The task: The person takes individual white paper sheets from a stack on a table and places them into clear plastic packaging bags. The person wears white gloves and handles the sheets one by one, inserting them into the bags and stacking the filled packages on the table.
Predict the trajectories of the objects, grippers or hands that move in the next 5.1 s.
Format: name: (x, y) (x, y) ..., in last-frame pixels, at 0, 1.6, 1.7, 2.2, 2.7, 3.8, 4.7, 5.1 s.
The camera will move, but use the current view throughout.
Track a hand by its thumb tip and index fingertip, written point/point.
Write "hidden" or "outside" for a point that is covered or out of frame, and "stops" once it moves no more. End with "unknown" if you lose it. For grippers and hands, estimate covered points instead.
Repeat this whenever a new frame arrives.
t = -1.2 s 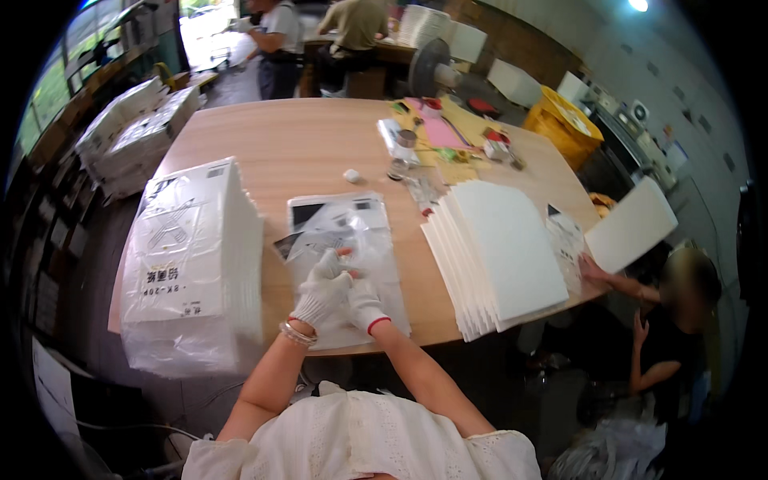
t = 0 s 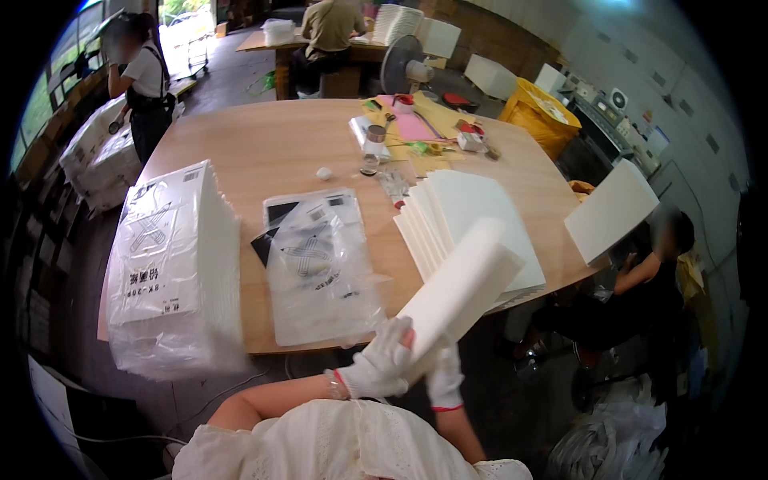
clear printed plastic bag: (322, 266) (327, 290) (326, 294) (178, 241) (153, 248) stops
white paper sheets: (456, 294) (327, 285) (326, 287) (178, 231) (153, 245) stops
clear printed plastic bag: hidden (310, 212) (310, 212) (310, 212) (310, 212) (316, 251) (344, 258) (329, 263)
white paper sheets: (486, 216) (486, 216) (486, 216) (486, 216) (486, 216) (486, 216) (504, 238) (467, 274)
left hand: (397, 372)/(410, 332) (284, 363)/(283, 363) (283, 365)/(283, 365) (122, 339)/(140, 339) (263, 372)/(265, 372) (317, 271)/(315, 271) (315, 289)/(311, 270) (402, 325)/(412, 318)
right hand: (446, 343)/(445, 330) (385, 373)/(385, 355) (387, 379)/(384, 363) (254, 309)/(244, 317) (331, 359)/(330, 353) (323, 279)/(325, 275) (477, 290)/(491, 265) (422, 353)/(422, 342)

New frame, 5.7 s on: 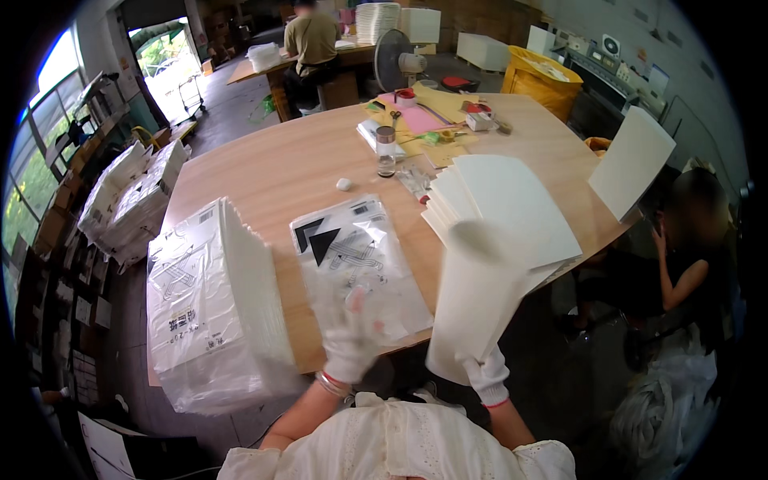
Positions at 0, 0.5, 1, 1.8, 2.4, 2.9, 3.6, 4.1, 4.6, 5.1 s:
clear printed plastic bag: (364, 271) (367, 259) (367, 255) (374, 311) (189, 304) (189, 294) stops
white paper sheets: (474, 300) (396, 309) (390, 313) (372, 303) (186, 295) stops
clear printed plastic bag: hidden (292, 271) (292, 271) (292, 271) (292, 271) (343, 276) (356, 261) (365, 270) stops
white paper sheets: (522, 210) (522, 210) (522, 210) (522, 210) (522, 210) (522, 210) (522, 210) (527, 214) (481, 289) (473, 293)
left hand: (374, 320)/(363, 289) (393, 311)/(393, 287) (328, 286)/(323, 278) (346, 385)/(346, 383) (163, 386)/(164, 383) (378, 327)/(374, 320) (337, 272)/(338, 265) (343, 282)/(336, 259) (436, 324)/(442, 310) (388, 318)/(373, 285)
right hand: (461, 354)/(467, 341) (422, 293)/(447, 268) (426, 272)/(431, 263) (449, 367)/(447, 356) (261, 374)/(260, 371) (420, 365)/(417, 363) (377, 306)/(371, 293) (505, 264)/(514, 235) (493, 334)/(487, 329) (461, 343)/(468, 326)

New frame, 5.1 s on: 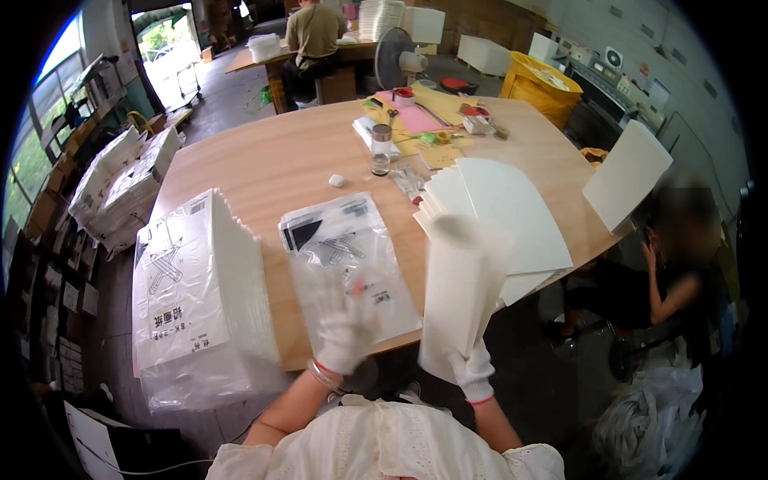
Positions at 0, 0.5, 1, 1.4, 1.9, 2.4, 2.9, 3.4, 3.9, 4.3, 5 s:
clear printed plastic bag: (350, 270) (352, 250) (362, 294) (361, 306) (197, 284) (174, 290) stops
white paper sheets: (462, 298) (374, 307) (371, 322) (360, 299) (194, 275) (173, 287) stops
clear printed plastic bag: hidden hidden (309, 220) (309, 220) (309, 220) (309, 220) (341, 266) (338, 260) (341, 257) (344, 262) (345, 277)
white paper sheets: (516, 214) (516, 214) (516, 214) (516, 214) (516, 214) (516, 214) (516, 214) (516, 214) (516, 214) (516, 214) (477, 267)
left hand: (376, 320)/(362, 286) (379, 311)/(378, 291) (332, 365)/(330, 362) (328, 384)/(329, 381) (157, 385)/(164, 381) (321, 379)/(321, 375) (363, 312)/(360, 316) (365, 286)/(364, 286) (340, 266)/(345, 267) (360, 276)/(354, 252) (436, 322)/(446, 313)
right hand: (448, 348)/(456, 330) (410, 283)/(417, 271) (420, 338)/(424, 312) (436, 375)/(431, 359) (281, 331)/(272, 339) (374, 374)/(371, 372) (382, 326)/(377, 326) (382, 285)/(382, 292) (398, 313)/(401, 302) (382, 309)/(380, 298) (472, 342)/(473, 329)

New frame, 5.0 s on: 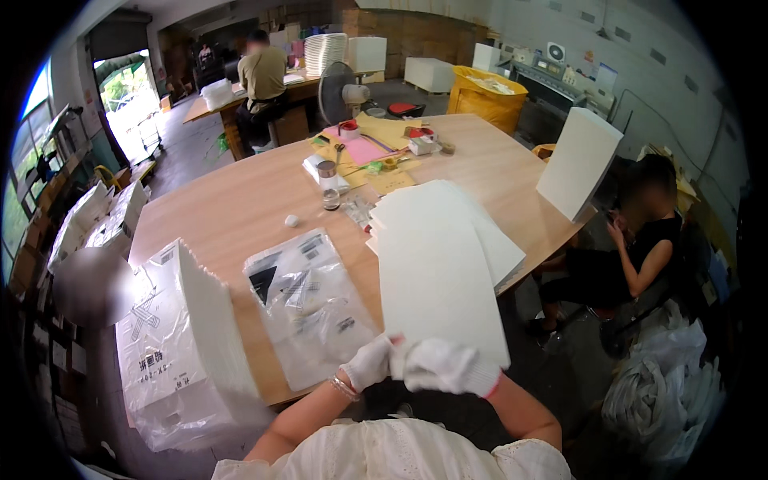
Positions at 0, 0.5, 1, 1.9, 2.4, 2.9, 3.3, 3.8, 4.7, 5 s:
clear printed plastic bag: (312, 306) (312, 306) (337, 288) (338, 331) (297, 323) (163, 331) stops
white paper sheets: (438, 282) (447, 303) (367, 322) (338, 331) (295, 318) (162, 326) stops
clear printed plastic bag: hidden hidden (293, 317) (293, 317) (293, 317) (293, 317) (313, 304) (309, 297) (320, 305) (320, 305)
white paper sheets: (486, 228) (486, 228) (486, 228) (486, 228) (486, 228) (486, 228) (486, 228) (486, 228) (475, 237) (436, 274)
left hand: (402, 339)/(413, 329) (390, 374)/(386, 336) (394, 341)/(392, 319) (328, 407)/(322, 400) (274, 385)/(270, 387) (183, 441)/(182, 435) (344, 351)/(339, 349) (305, 311)/(312, 316) (348, 344)/(349, 329) (412, 341)/(420, 331)
right hand: (439, 353)/(439, 341) (431, 355)/(438, 341) (394, 337)/(396, 327) (412, 383)/(408, 363) (357, 353)/(351, 345) (256, 399)/(254, 401) (394, 380)/(390, 377) (350, 325)/(356, 323) (478, 307)/(482, 283) (455, 334)/(455, 324)

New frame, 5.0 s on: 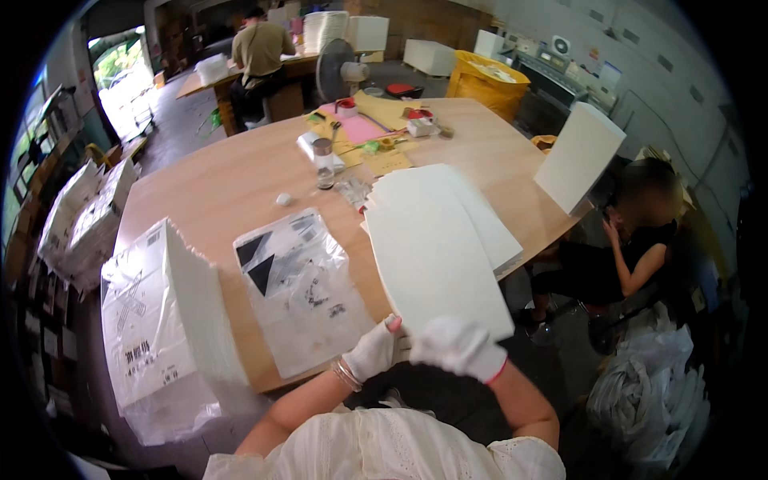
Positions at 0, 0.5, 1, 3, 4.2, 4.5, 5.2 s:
clear printed plastic bag: (306, 292) (306, 292) (320, 270) (142, 317) stops
white paper sheets: (434, 264) (432, 289) (354, 325) (142, 313) stops
clear printed plastic bag: hidden hidden (275, 312) (275, 312) (308, 288) (302, 286) (312, 295)
left hand: (406, 331)/(414, 321) (380, 361)/(369, 322) (365, 326)/(360, 303) (239, 417)/(242, 417) (301, 298)/(308, 306) (296, 296)/(299, 302) (295, 296)/(288, 277)
right hand: (450, 325)/(449, 315) (415, 343)/(423, 326) (384, 309)/(390, 290) (294, 385)/(288, 383) (358, 332)/(359, 334) (335, 310)/(341, 305) (407, 315)/(404, 289)

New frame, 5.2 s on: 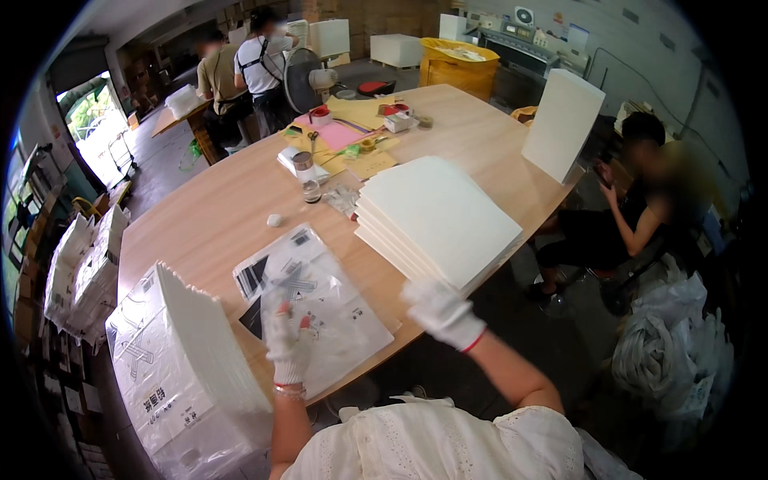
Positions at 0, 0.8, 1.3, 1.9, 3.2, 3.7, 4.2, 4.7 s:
clear printed plastic bag: (314, 314) (312, 322) (296, 312) (297, 292) (343, 326) (191, 336) (156, 369) (156, 369)
white paper sheets: (454, 218) (434, 296) (373, 336) (353, 338) (340, 321) (187, 327) (155, 364) (155, 364)
clear printed plastic bag: (264, 266) (264, 266) (264, 266) (264, 266) (264, 266) (264, 266) (264, 266) (313, 303)
left hand: (297, 319)/(287, 301) (405, 372)/(392, 333) (328, 321)/(310, 305) (331, 321)/(325, 309) (329, 411)/(330, 410) (185, 454)/(193, 456) (298, 440)/(299, 439) (357, 338)/(355, 341)
right hand: (413, 317)/(405, 293) (478, 314)/(458, 311) (417, 361)/(412, 352) (372, 318)/(380, 297) (428, 376)/(424, 358) (286, 368)/(280, 370) (344, 400)/(339, 399) (405, 361)/(398, 359)

